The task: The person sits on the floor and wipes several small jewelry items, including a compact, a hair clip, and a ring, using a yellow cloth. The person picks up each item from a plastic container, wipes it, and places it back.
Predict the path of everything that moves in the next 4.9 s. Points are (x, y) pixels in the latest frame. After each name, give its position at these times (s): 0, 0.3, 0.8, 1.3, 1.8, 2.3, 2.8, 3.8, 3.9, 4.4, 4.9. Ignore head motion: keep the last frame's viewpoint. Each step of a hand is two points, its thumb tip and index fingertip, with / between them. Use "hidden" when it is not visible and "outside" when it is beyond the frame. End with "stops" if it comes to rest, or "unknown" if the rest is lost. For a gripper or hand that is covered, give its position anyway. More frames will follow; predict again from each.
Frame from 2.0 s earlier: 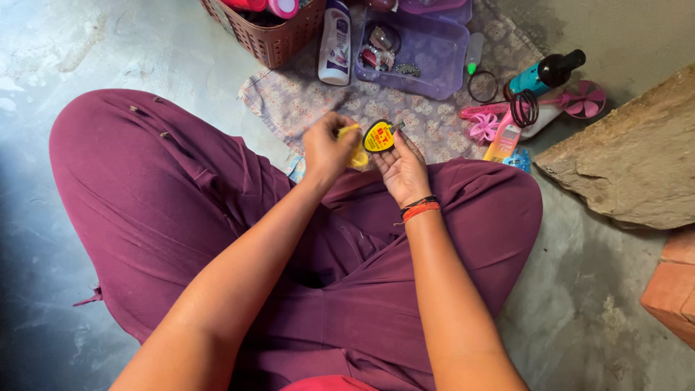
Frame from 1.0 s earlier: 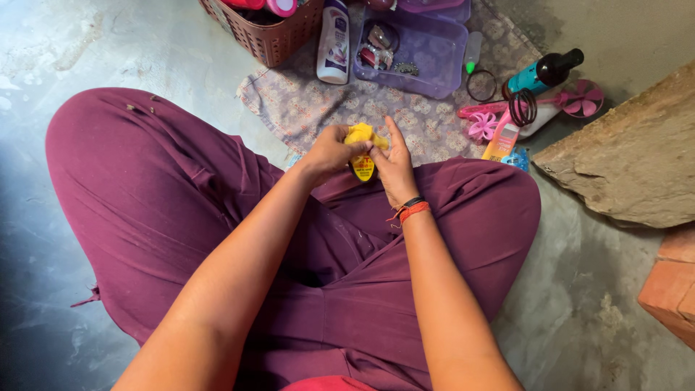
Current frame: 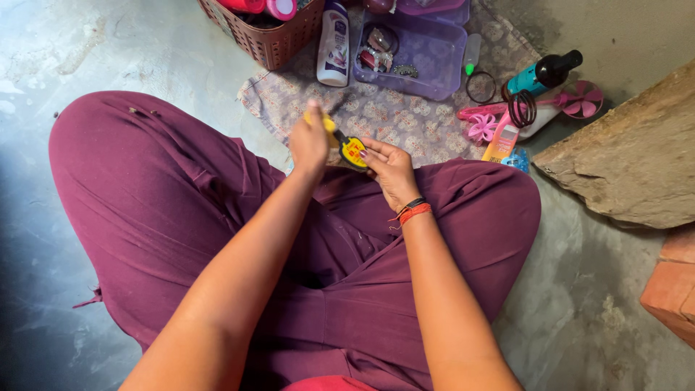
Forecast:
yellow cloth: (327, 125) (347, 125) (343, 126) (344, 135) (331, 129) (367, 141) (340, 117) (367, 136) (363, 131) (362, 133) (369, 133)
small black bottle with yellow label: (354, 152) (360, 148) (362, 147) (364, 150) (369, 144) (379, 143) (381, 142) (375, 158) (370, 156) (528, 105) (531, 107)
left hand: (313, 101)/(323, 127) (353, 119)/(357, 129) (348, 121)/(340, 135) (351, 124)/(343, 136) (318, 103)/(323, 117) (367, 149)/(367, 134) (346, 107)/(346, 113) (366, 141)/(362, 132) (358, 132)/(353, 125) (357, 132)/(356, 129) (364, 129)/(361, 124)
right hand: (363, 153)/(359, 139) (368, 149)/(365, 140) (372, 147)/(368, 135) (370, 147)/(365, 136) (379, 143)/(374, 132) (392, 132)/(375, 136) (402, 132)/(379, 131) (387, 138)/(373, 137) (383, 138)/(369, 138) (513, 111)/(550, 93) (516, 105)/(570, 97)

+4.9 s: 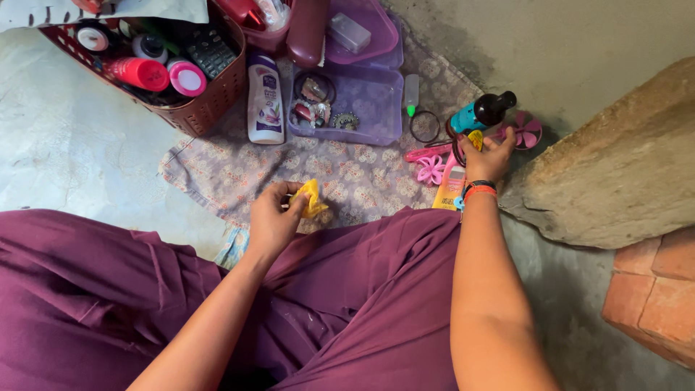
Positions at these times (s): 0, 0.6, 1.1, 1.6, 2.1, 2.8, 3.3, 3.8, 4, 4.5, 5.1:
yellow cloth: (311, 198) (300, 196) (300, 195) (302, 194) (293, 183) (306, 217) (310, 212) (302, 220) (304, 213) (306, 225) (304, 218)
thin dark bangle: (314, 89) (314, 89) (315, 96) (322, 97) (311, 206) (300, 224) (312, 232) (297, 231) (297, 231) stops
left hand: (305, 195)/(301, 187) (291, 190)/(297, 188) (290, 190)/(294, 188) (293, 191)/(296, 190) (286, 186)/(285, 165) (303, 211)/(301, 210) (300, 230)/(309, 217) (295, 216)/(292, 212) (293, 222)/(298, 212) (297, 220)/(292, 223) (302, 213)/(306, 215)
right hand: (461, 140)/(510, 129) (414, 129)/(421, 123) (325, 99)/(331, 99) (335, 83)/(335, 85) (334, 198)/(327, 194) (323, 220)/(317, 208) (322, 222)/(318, 221) (319, 224)/(312, 222) (312, 228)/(304, 229) (311, 231)/(301, 232) (314, 224)/(302, 225)

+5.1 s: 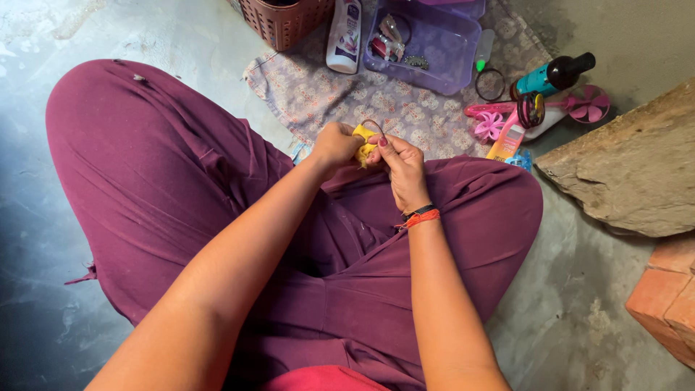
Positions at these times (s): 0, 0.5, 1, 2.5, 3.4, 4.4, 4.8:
yellow cloth: (365, 146) (367, 134) (370, 132) (362, 135) (379, 123) (363, 148) (362, 145)
left hand: (365, 139)/(367, 143) (360, 133)/(363, 124) (363, 142)/(364, 133) (355, 134)/(357, 127) (373, 141)/(379, 133) (361, 142)/(362, 143) (358, 140)/(360, 138)

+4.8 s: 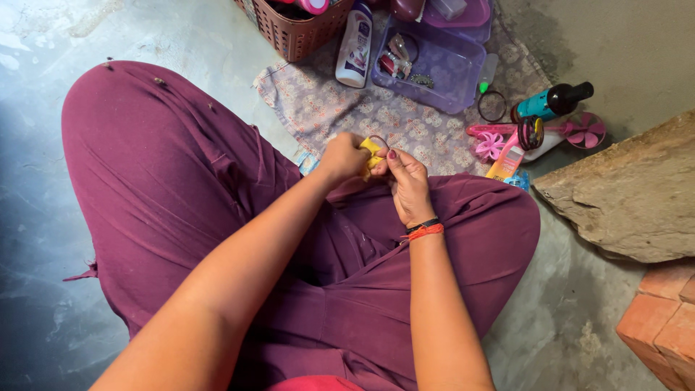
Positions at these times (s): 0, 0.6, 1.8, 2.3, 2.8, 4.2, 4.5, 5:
yellow cloth: (371, 155) (378, 130) (369, 153) (373, 163) (369, 150) stops
left hand: (367, 151)/(369, 149) (380, 153)/(385, 141) (366, 154)/(367, 151) (375, 157)/(373, 160) (367, 156)/(364, 154) (365, 167)/(360, 157) (370, 158)/(364, 154) (372, 162)/(366, 151)

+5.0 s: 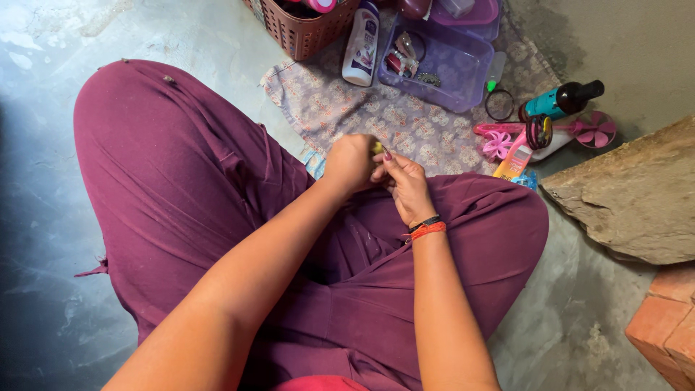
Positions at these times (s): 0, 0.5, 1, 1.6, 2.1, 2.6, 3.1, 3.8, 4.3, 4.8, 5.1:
yellow cloth: (377, 148) (383, 155) (375, 161) (375, 162) (374, 165) (372, 149) (384, 152) (382, 157) (376, 150) stops
thin dark bangle: (378, 151) (379, 150) (379, 149) (378, 150) (381, 149) (376, 152) (385, 147) (397, 139) (528, 135) (536, 140) (533, 139)
left hand: (378, 160)/(372, 150) (377, 156)/(375, 151) (370, 155)/(368, 154) (373, 157)/(367, 153) (379, 157)/(376, 160) (368, 157)/(367, 151) (379, 154)/(380, 146) (382, 149)/(388, 154) (365, 143)/(371, 144) (369, 142)/(376, 149) (371, 140)/(379, 148)
right hand: (389, 155)/(376, 159) (394, 155)/(381, 160) (395, 155)/(381, 158) (395, 156)/(382, 160) (397, 155)/(384, 157) (391, 158)/(378, 158) (391, 155)/(379, 159) (416, 146)/(404, 145) (513, 138)/(516, 130) (541, 146)/(547, 140) (535, 144)/(546, 140)

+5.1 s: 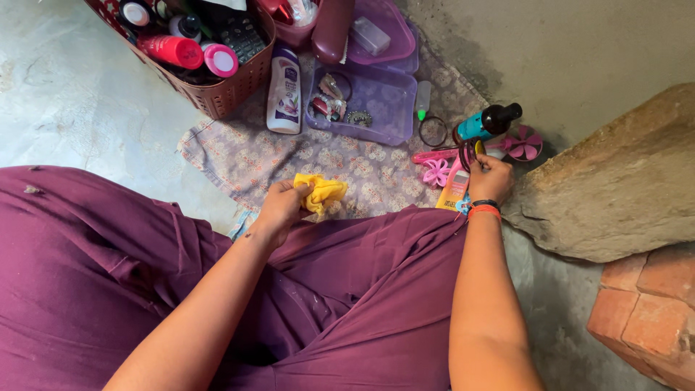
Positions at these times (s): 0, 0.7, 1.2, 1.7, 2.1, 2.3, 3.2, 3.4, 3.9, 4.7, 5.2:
yellow cloth: (320, 192) (312, 185) (314, 183) (314, 185) (301, 165) (326, 174) (323, 217) (330, 213) (325, 213) (318, 221) (325, 211)
thin dark bangle: (335, 87) (335, 87) (335, 87) (347, 92) (350, 186) (338, 204) (329, 220) (328, 219) (324, 215) (318, 207) hidden
left hand: (309, 184)/(319, 190) (303, 179)/(313, 179) (305, 178)/(317, 180) (305, 178)/(316, 178) (296, 173)/(296, 156) (322, 205)/(326, 171) (321, 212)/(322, 198) (320, 216)/(324, 206) (319, 216)/(320, 201) (318, 209)/(319, 218) (319, 215)/(324, 205)
right hand: (471, 160)/(480, 155) (391, 135)/(391, 122) (347, 94)/(349, 95) (358, 88)/(355, 84) (362, 189)/(354, 182) (344, 196)/(334, 193) (343, 211)/(334, 208) (335, 218)/(330, 214) (332, 218)/(328, 220) (328, 218)/(320, 214) (327, 214)/(317, 218)

